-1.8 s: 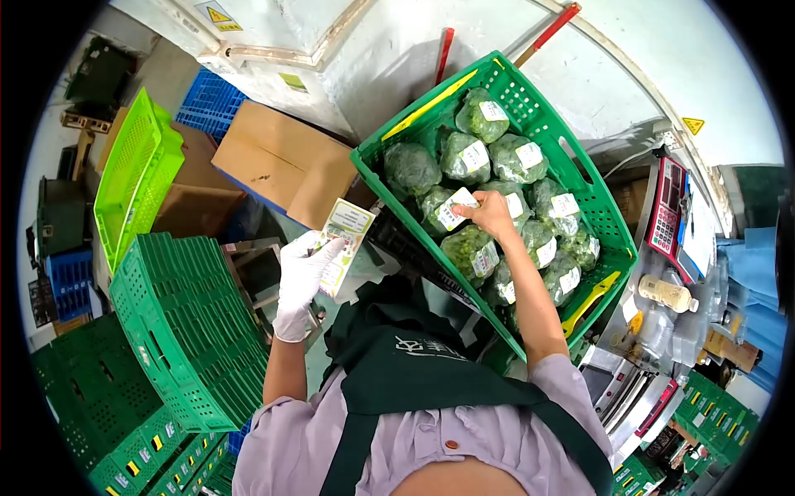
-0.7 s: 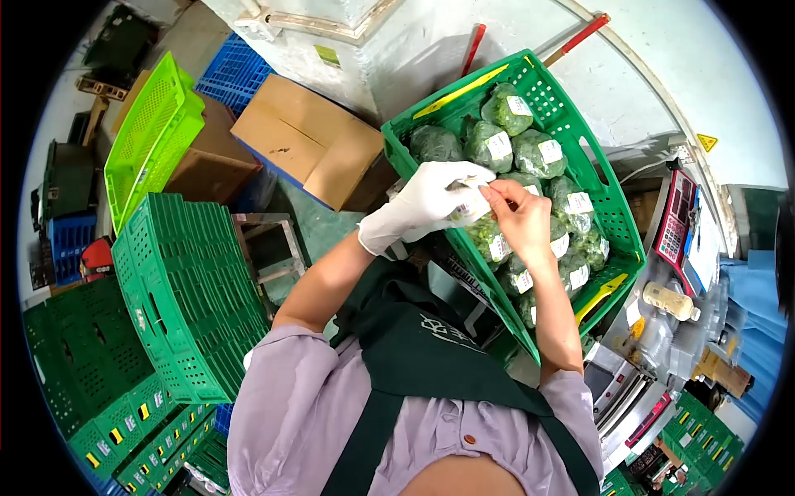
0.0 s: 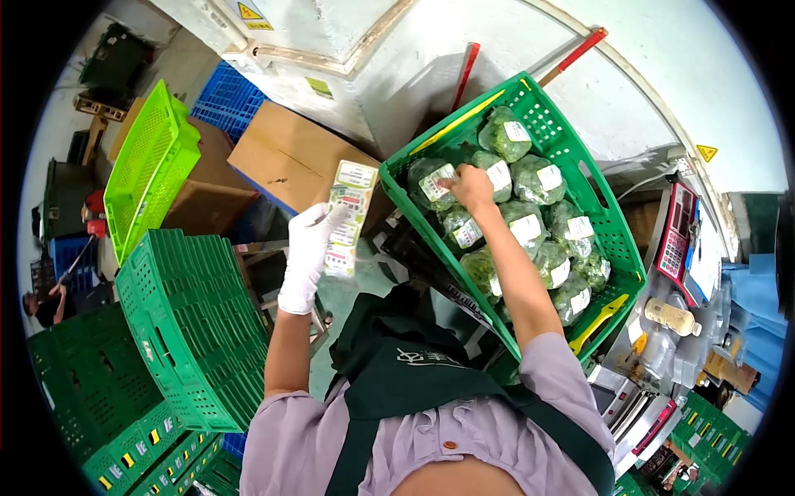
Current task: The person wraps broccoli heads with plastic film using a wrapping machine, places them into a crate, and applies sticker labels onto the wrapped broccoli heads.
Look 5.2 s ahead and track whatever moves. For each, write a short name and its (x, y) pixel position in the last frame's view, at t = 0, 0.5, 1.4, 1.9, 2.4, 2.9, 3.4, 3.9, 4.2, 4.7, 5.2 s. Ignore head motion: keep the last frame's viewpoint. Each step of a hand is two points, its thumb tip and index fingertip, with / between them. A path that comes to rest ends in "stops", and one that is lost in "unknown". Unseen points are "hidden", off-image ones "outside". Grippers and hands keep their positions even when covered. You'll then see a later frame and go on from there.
strip of sticker labels: (348, 218) (370, 146) (573, 301) (589, 426) (574, 451) (562, 448) (507, 452) (494, 436) (534, 400) (556, 376) (550, 367)
left hand: (342, 210)/(346, 211) (350, 110)/(364, 112) (631, 267)/(629, 254) (635, 459)/(640, 452) (602, 494)/(608, 487) (589, 480)/(592, 472) (517, 474)/(531, 465) (522, 452)/(528, 451) (574, 402)/(577, 402) (589, 385)/(581, 383) (593, 381)/(587, 372)
right hand: (442, 181)/(459, 175) (414, 186)/(433, 159) (576, 405)/(556, 384) (552, 468)/(544, 461) (534, 485)/(531, 475) (522, 493)/(527, 479) (528, 487)/(530, 482) (528, 465)/(532, 464) (537, 465)/(546, 465) (526, 463)/(530, 461) outside

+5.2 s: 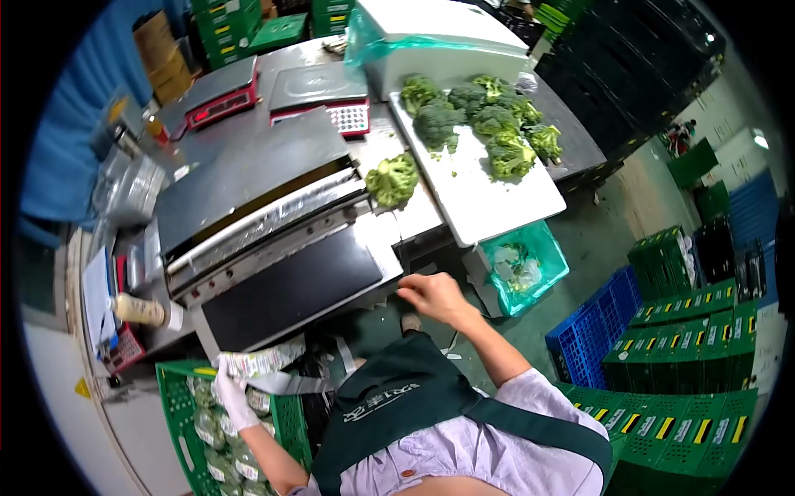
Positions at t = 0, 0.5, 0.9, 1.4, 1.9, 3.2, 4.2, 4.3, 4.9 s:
broccoli head: (511, 156) (511, 156) (508, 152) (430, 114) (229, 167) (234, 160) (305, 305) (308, 306) (324, 309)
sheet of clear plastic film: hidden hidden hidden hidden (245, 222) (236, 164) (285, 292) (289, 296) (307, 300)
left hand: (220, 357)/(226, 355) (218, 300)/(220, 312) (272, 224)/(271, 234) (272, 182)/(268, 183) (206, 230)/(201, 230) (215, 190)/(204, 148) (258, 297)/(292, 310) (256, 309)/(294, 320) (243, 333)/(247, 347)
right hand: (402, 293)/(404, 284) (530, 149)/(533, 147) (514, 161)/(522, 142) (449, 115)/(451, 104) (237, 165)/(229, 134) (268, 167)/(246, 116) (296, 254)/(327, 303) (318, 259)/(343, 301) (368, 243)/(389, 257)

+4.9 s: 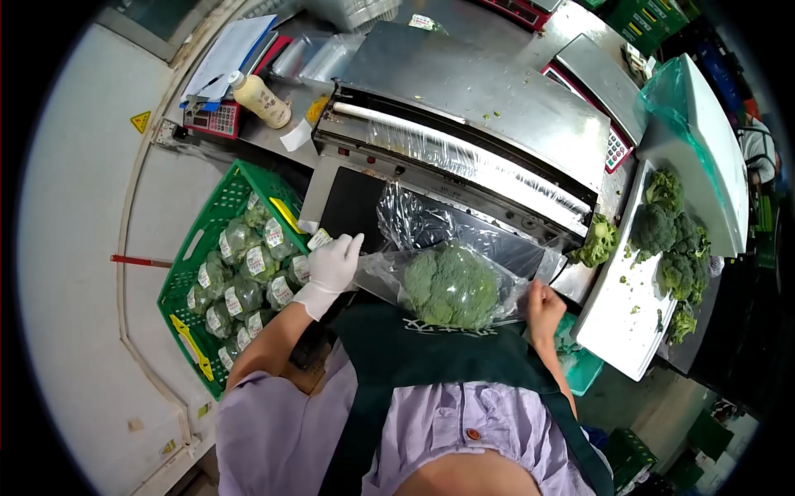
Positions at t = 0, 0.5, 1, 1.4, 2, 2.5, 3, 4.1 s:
broccoli head: (450, 286) (454, 306) (461, 352) (483, 359) (483, 364) (481, 328) (325, 280) (245, 237)
sheet of clear plastic film: (447, 270) (459, 291) (486, 331) (481, 346) (483, 359) (481, 328) (325, 280) (245, 237)
left hand: (361, 237)/(351, 248) (456, 275)/(472, 257) (488, 293)/(483, 309) (502, 298)/(505, 312) (475, 304)/(485, 309) (460, 393)/(469, 292) (303, 296)/(296, 242) (230, 218)/(218, 211)
right hand: (536, 280)/(535, 306) (506, 277)/(513, 283) (593, 277)/(609, 264) (443, 297)/(469, 284) (448, 317)/(442, 319) (435, 279)/(427, 282) (420, 253)/(411, 257) (575, 285)/(565, 284)

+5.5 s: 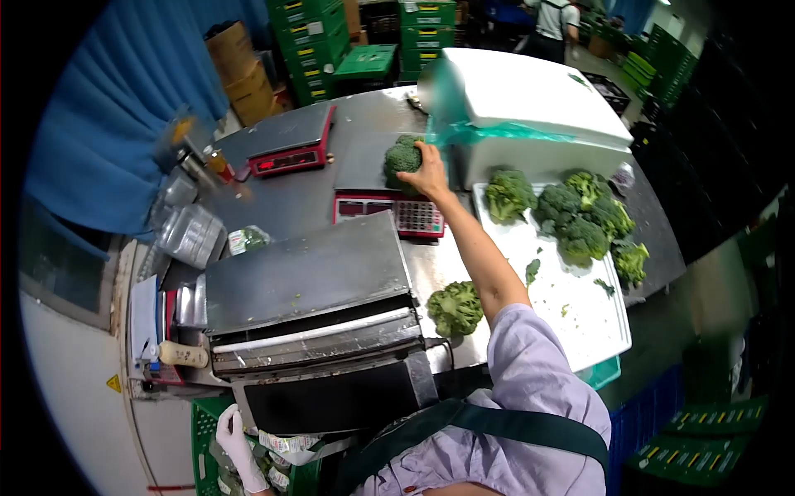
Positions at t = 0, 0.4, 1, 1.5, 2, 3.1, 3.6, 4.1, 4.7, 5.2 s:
broccoli head: (405, 165) (402, 165) (364, 158) (271, 281) (271, 281) (271, 281) (271, 281) (278, 277) (284, 345) (339, 432)
sheet of clear plastic film: hidden hidden hidden (286, 360) (287, 354) (286, 351) (282, 378) (288, 270) (295, 350) (345, 432)
left hand: (235, 414)/(235, 408) (234, 424)/(234, 421) (231, 427)/(231, 423) (251, 385)/(250, 374) (246, 367)/(257, 360) (240, 356)/(245, 352) (226, 382)/(229, 384) (264, 299)/(261, 262) (279, 385)/(267, 329) (346, 441)/(344, 405)
right hand: (399, 174)/(416, 142) (400, 163)/(424, 128) (372, 184)/(365, 153) (309, 315)/(278, 309) (351, 346)/(347, 339) (351, 338)/(349, 334) (353, 380)/(357, 380) (316, 295)/(312, 246) (296, 346)/(316, 322) (341, 396)/(357, 425)

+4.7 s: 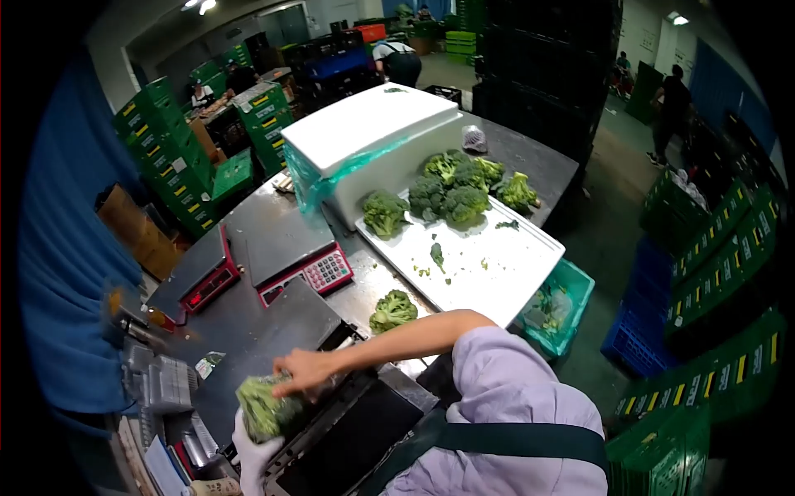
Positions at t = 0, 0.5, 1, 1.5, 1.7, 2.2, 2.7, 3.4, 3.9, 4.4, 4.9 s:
broccoli head: (270, 405) (362, 462) (362, 452) (364, 452) (375, 448) (395, 485) (410, 495) outside outside hidden hidden
sheet of clear plastic film: (277, 402) (364, 457) (362, 448) (368, 443) (374, 445) (392, 468) (408, 492) outside outside hidden hidden
left hand: (284, 440)/(252, 402) (365, 459)/(346, 433) (360, 441)/(354, 426) (341, 442)/(347, 432) (340, 441)/(348, 436) (368, 465)/(385, 454) (388, 472)/(397, 461) outside outside outside outside
right hand: (274, 395)/(285, 378) (347, 434)/(377, 452) (362, 441)/(385, 431) (375, 406)/(379, 403) (376, 413)/(366, 409) (361, 399)/(394, 391) outside (351, 491)/outside (351, 474)/(355, 477) (374, 410)/(375, 412) (385, 219)/(389, 190)

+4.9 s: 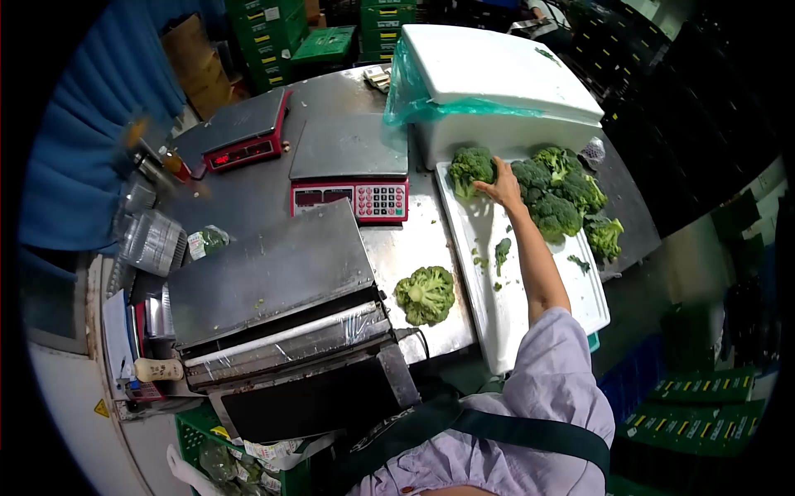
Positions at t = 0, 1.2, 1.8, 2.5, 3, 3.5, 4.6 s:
broccoli head: (472, 171) (437, 351) (451, 372) (451, 367) (434, 356) (416, 348) (237, 296)
left hand: (169, 449)/(168, 446) (440, 383)/(429, 359) (440, 393)/(434, 364) (448, 394)/(438, 369) (429, 386)/(413, 356) (414, 383)/(404, 360) (215, 376)/(221, 366)
right hand: (475, 184)/(496, 156) (455, 396)/(485, 355) (469, 392)/(481, 378) (483, 391)/(491, 377) (493, 377)/(484, 368) (453, 386)/(463, 332) (322, 328)/(301, 327)

